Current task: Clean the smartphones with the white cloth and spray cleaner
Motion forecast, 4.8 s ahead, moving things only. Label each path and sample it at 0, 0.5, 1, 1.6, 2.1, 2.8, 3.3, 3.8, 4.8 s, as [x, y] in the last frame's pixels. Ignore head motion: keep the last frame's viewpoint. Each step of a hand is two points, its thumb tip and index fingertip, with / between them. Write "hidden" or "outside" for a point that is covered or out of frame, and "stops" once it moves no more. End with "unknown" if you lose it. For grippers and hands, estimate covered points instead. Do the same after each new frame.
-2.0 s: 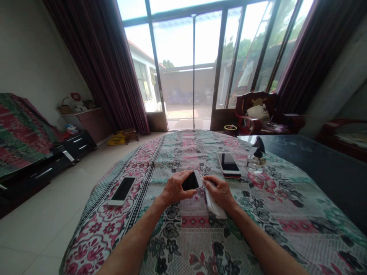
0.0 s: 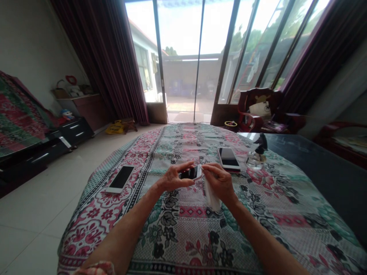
white smartphone: [189, 173] [185, 172] [185, 175] [185, 175] [185, 176] [178, 165] [186, 176] [184, 171] [188, 176]
white cloth: [212, 196] [210, 198] [206, 204] [206, 207] [206, 207] [209, 214] [211, 222] stops
left hand: [191, 182]/[194, 161] [181, 179]/[191, 163] [183, 181]/[193, 165] [185, 181]/[193, 165] [185, 181]/[194, 165] [184, 171]/[183, 157] [191, 185]/[191, 165] [189, 180]/[189, 160] [190, 187]/[195, 166]
right hand: [205, 170]/[201, 168] [203, 171]/[198, 169] [200, 174]/[194, 171] [198, 176]/[191, 173] [198, 175]/[191, 173] [192, 185]/[189, 190] [204, 176]/[199, 174] [200, 179]/[196, 169] [205, 184]/[196, 167]

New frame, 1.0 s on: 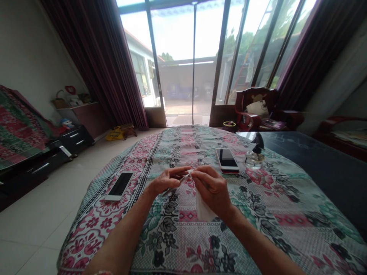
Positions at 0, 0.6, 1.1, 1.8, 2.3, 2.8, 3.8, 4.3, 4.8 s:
white smartphone: [182, 179] [182, 179] [183, 179] [176, 169] [185, 179] [182, 175] [186, 179] [189, 174] [196, 173]
white cloth: [204, 207] [204, 210] [204, 211] [209, 218] [210, 226] stops
left hand: [181, 185]/[190, 168] [182, 185]/[191, 168] [183, 185]/[191, 168] [182, 174]/[181, 160] [190, 189]/[189, 168] [187, 183]/[187, 163] [189, 191]/[193, 169] [181, 179]/[179, 163] [193, 185]/[193, 169]
right hand: [196, 177]/[190, 175] [195, 179]/[187, 177] [195, 179]/[187, 176] [190, 188]/[188, 194] [203, 179]/[198, 177] [199, 181]/[194, 172] [204, 186]/[194, 170] [205, 183]/[200, 174] [203, 187]/[202, 175]

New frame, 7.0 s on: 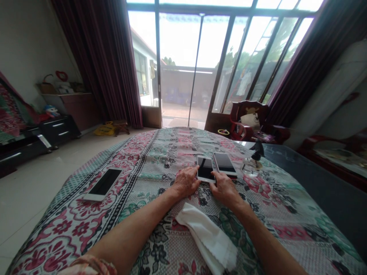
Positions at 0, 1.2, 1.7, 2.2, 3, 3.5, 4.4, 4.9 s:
white smartphone: [206, 169] [205, 169] [206, 169] [206, 169] [206, 169] [205, 168] [211, 162] [224, 161]
left hand: [199, 180]/[199, 166] [200, 180]/[199, 166] [194, 183]/[194, 168] [116, 187]/[104, 172] [116, 184]/[107, 170] [199, 180]/[199, 169] [209, 173]/[206, 158] [222, 173]/[221, 160]
right hand: [213, 181]/[211, 172] [211, 180]/[211, 174] [210, 178]/[211, 170] [144, 180]/[139, 173] [145, 176]/[144, 163] [213, 183]/[212, 176] [217, 176]/[216, 171] [231, 174]/[230, 170]

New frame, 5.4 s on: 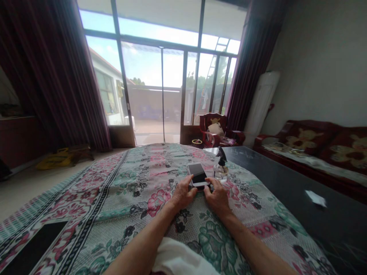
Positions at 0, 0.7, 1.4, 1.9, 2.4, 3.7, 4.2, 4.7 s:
white smartphone: [36, 248] [36, 248] [36, 248] [36, 248] [32, 251] [163, 210] [161, 209] [165, 214]
white cloth: [182, 259] [182, 259] [182, 259] [182, 259] [182, 259] [182, 259] outside [190, 234]
left hand: [194, 189]/[194, 175] [196, 191]/[194, 174] [194, 190]/[197, 177] [126, 207]/[131, 190] outside/[11, 249] [162, 229]/[157, 202] [165, 228]/[154, 201] [168, 239]/[161, 203]
right hand: [208, 185]/[205, 179] [208, 187]/[204, 178] [206, 187]/[205, 174] [185, 204]/[180, 204] [80, 223]/[68, 216] [183, 207]/[176, 200] [171, 258]/[161, 251] [178, 202]/[177, 199]

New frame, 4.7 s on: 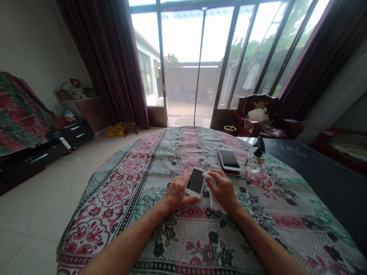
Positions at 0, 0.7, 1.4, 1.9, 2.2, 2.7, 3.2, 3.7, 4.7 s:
white cloth: [214, 201] [210, 203] [210, 200] [208, 199] [194, 184] [196, 187] [197, 189] [196, 194] [192, 194]
left hand: [197, 198]/[193, 174] [196, 199]/[192, 178] [196, 199]/[192, 179] [190, 198]/[191, 179] [187, 196]/[191, 180] [184, 195]/[192, 180] [189, 197]/[191, 179] [186, 189]/[192, 181] [187, 186]/[191, 180]
right hand: [208, 177]/[207, 175] [200, 182]/[197, 183] [201, 182]/[197, 180] [198, 179]/[195, 179] [192, 187]/[190, 188] [189, 189]/[186, 189] [198, 190]/[194, 190] [196, 194]/[192, 196] [194, 195]/[190, 195]

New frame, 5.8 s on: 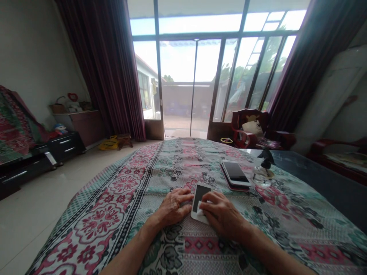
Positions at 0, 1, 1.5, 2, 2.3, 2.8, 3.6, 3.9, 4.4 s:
white cloth: [200, 209] [202, 193] [194, 193] [193, 191] [193, 189] [194, 186] [199, 184] hidden hidden
left hand: [191, 207]/[197, 197] [191, 208]/[196, 200] [192, 209]/[196, 202] [192, 208]/[196, 199] [194, 209]/[197, 199] [193, 209]/[197, 199] [193, 209]/[197, 199] [193, 209]/[197, 199] [199, 230]/[199, 187]
right hand: [205, 210]/[199, 212] [205, 196]/[201, 197] [198, 193]/[198, 198] [196, 187]/[197, 192] [201, 183]/[201, 189] [198, 183]/[199, 188] [202, 183]/[200, 186] [208, 184]/[204, 183] [208, 183]/[205, 183]

